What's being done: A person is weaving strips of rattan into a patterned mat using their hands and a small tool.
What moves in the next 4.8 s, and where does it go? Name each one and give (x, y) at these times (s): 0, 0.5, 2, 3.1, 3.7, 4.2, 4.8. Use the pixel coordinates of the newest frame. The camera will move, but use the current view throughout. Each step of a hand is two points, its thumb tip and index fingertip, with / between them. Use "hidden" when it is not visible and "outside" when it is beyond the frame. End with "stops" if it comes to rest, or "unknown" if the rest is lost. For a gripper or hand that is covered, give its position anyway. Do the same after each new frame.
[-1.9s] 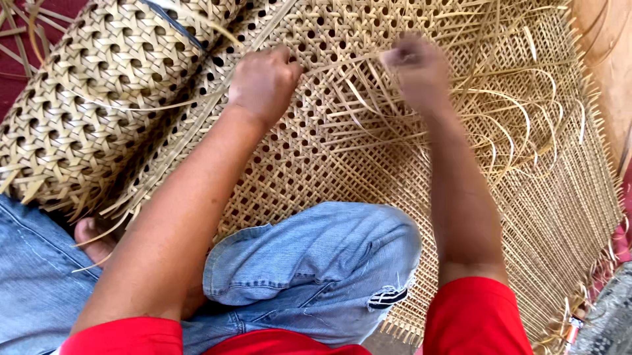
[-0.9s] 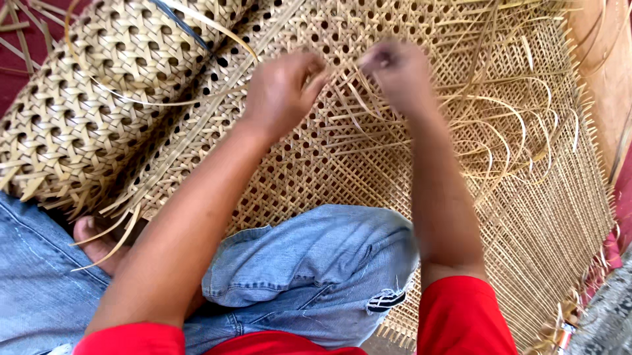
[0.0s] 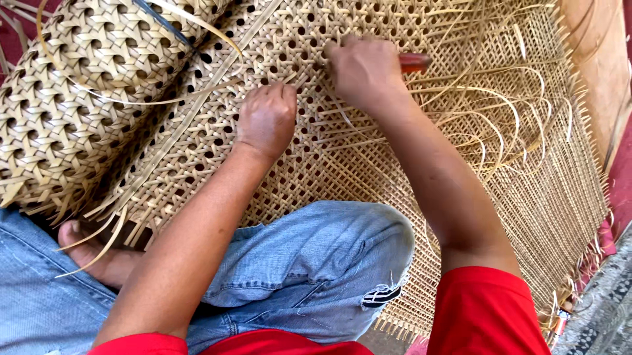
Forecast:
thin rattan strip: (291, 79) (314, 68) (355, 64) (382, 47) (394, 76) stops
thin rattan strip: hidden hidden hidden hidden (344, 156) (421, 185) (343, 188)
left hand: (287, 93)/(288, 94) (306, 78)/(304, 78) (247, 68)/(235, 85) (256, 80)/(243, 70) (267, 106)/(251, 92) (398, 210)/(396, 191) (338, 212)/(331, 191)
right hand: (343, 66)/(339, 63) (329, 62)/(338, 60) (425, 34)/(424, 36) (440, 24)/(447, 36) (356, 147)/(352, 145) (442, 189)/(436, 182) (352, 194)/(354, 187)

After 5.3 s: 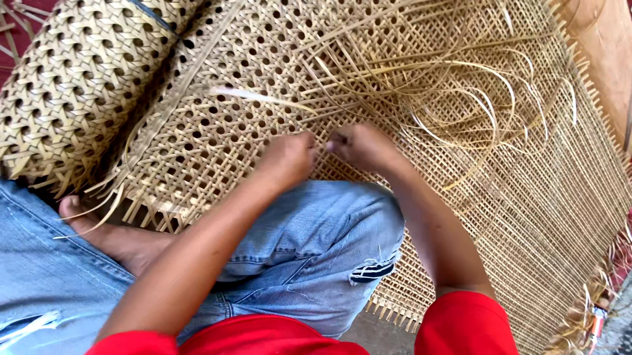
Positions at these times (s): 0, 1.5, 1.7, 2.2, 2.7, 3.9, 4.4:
red-handled weaving tool: (338, 138) (392, 122) (399, 115) (366, 127) (351, 124) (405, 113) (354, 117)
thin rattan strip: (318, 147) (274, 112) (273, 112) (273, 95) (284, 118) (279, 124) (284, 99)
left hand: (316, 155)/(311, 157) (310, 145)/(303, 148) (316, 146)/(308, 147) (331, 138)/(331, 128) (327, 137)/(325, 138) (322, 141)/(322, 143) (340, 121)/(337, 127)
right hand: (332, 151)/(337, 156) (337, 124)/(338, 124) (339, 127)/(344, 125) (354, 134)/(359, 133) (337, 136)/(347, 136) (358, 124)/(365, 130) (350, 123)/(360, 121)

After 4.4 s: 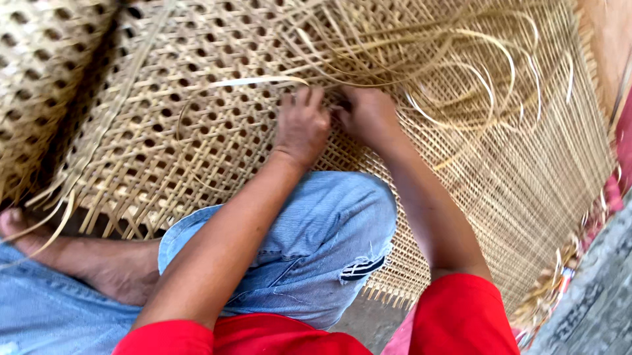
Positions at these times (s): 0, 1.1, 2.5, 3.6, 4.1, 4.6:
red-handled weaving tool: (341, 101) hidden (425, 114) hidden hidden (375, 102)
thin rattan strip: (257, 80) (374, 108) (241, 80) (393, 102) (382, 120) (328, 109)
left hand: (324, 107)/(321, 114) (245, 113)/(253, 109) (315, 131)/(314, 138) (333, 112)/(330, 112) (356, 134)/(343, 130) (331, 136)/(326, 136)
right hand: (336, 109)/(347, 105) (464, 106)/(470, 110) (363, 103)/(368, 111) (478, 97)/(471, 98) (431, 116)/(426, 114) (359, 110)/(364, 109)

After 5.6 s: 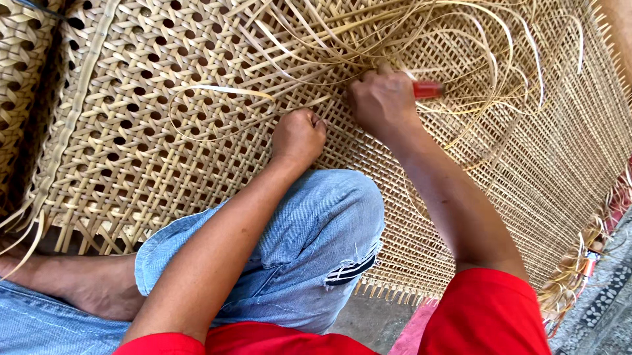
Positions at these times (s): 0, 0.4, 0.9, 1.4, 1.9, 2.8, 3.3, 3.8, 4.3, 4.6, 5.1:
red-handled weaving tool: (422, 90) (427, 74) (500, 84) (573, 95) (427, 114) (386, 116) (362, 118) (361, 120) (358, 103) hidden hidden
thin rattan strip: (301, 106) (319, 98) (366, 89) (431, 73) (302, 117) (409, 82) (396, 91) (396, 91) (396, 91) hidden hidden
thin rattan strip: hidden hidden hidden hidden hidden hidden hidden hidden (273, 112) (325, 90) (306, 119)
left hand: (324, 123)/(317, 134) (325, 117)/(323, 134) (335, 104)/(338, 106) (274, 129)/(266, 118) (274, 150)/(265, 163) (267, 131)/(261, 116) (264, 136)/(252, 111) (269, 126)/(261, 105) (275, 119)/(265, 97) (289, 103)/(285, 104) (149, 155)/(139, 208)
right hand: (355, 94)/(365, 102) (348, 93)/(375, 106) (370, 90)/(375, 95) (533, 77)/(548, 103) (363, 104)/(370, 93) (467, 66)/(488, 57) (290, 106)/(294, 95) (292, 104)/(295, 96) (295, 104)/(297, 97) (372, 89)/(358, 91) (453, 90)/(444, 72)

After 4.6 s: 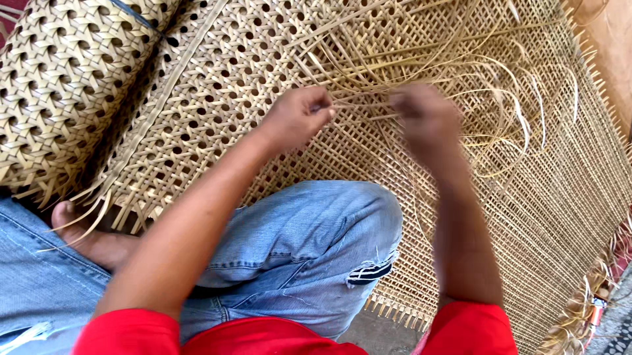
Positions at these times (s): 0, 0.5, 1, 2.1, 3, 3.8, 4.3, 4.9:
red-handled weaving tool: hidden hidden hidden (372, 127) (392, 119) (331, 115) (394, 120) (391, 90)
thin rattan strip: (360, 104) (381, 117) (244, 88) (226, 103) (231, 101) (239, 99) (249, 112) (258, 125)
left hand: (330, 112)/(327, 113) (228, 136)/(205, 182) (291, 144)/(287, 140) (296, 144)/(290, 150) (304, 133)/(296, 138) (303, 141)/(296, 144) (307, 144)/(299, 151) (308, 140)/(300, 148)
right hand: (398, 106)/(388, 106) (464, 112)/(457, 96) (315, 131)/(320, 130) (304, 125)/(321, 122) (319, 118)/(328, 112) (324, 123)/(328, 125) (323, 114)/(339, 117) (337, 110)/(341, 111)

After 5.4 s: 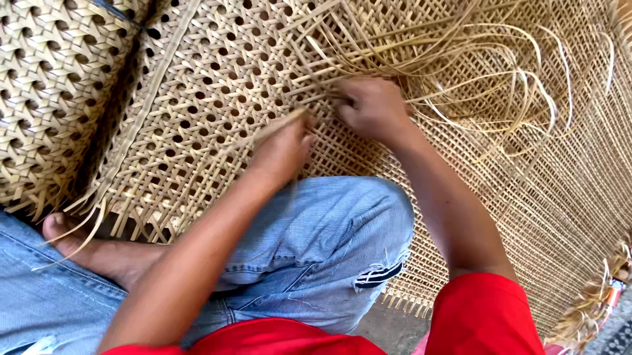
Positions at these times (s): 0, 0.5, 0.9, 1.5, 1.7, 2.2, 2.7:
red-handled weaving tool: (405, 108) (410, 116) (414, 121) (396, 138) (390, 144) (375, 158) (372, 161)
thin rattan strip: (276, 123) (366, 106) (308, 162) (456, 95) (461, 107) stops
left hand: (316, 142)/(310, 132) (265, 136)/(263, 154) (271, 140)/(263, 145) (318, 134)/(306, 115) (318, 132)/(307, 113) (316, 129)/(309, 113) (314, 148)/(305, 128)
right hand: (338, 105)/(345, 106) (497, 110)/(488, 110) (345, 106)/(355, 103) (554, 76)/(608, 64) (411, 103)/(404, 97) (354, 126)/(336, 110) (358, 138)/(336, 113)

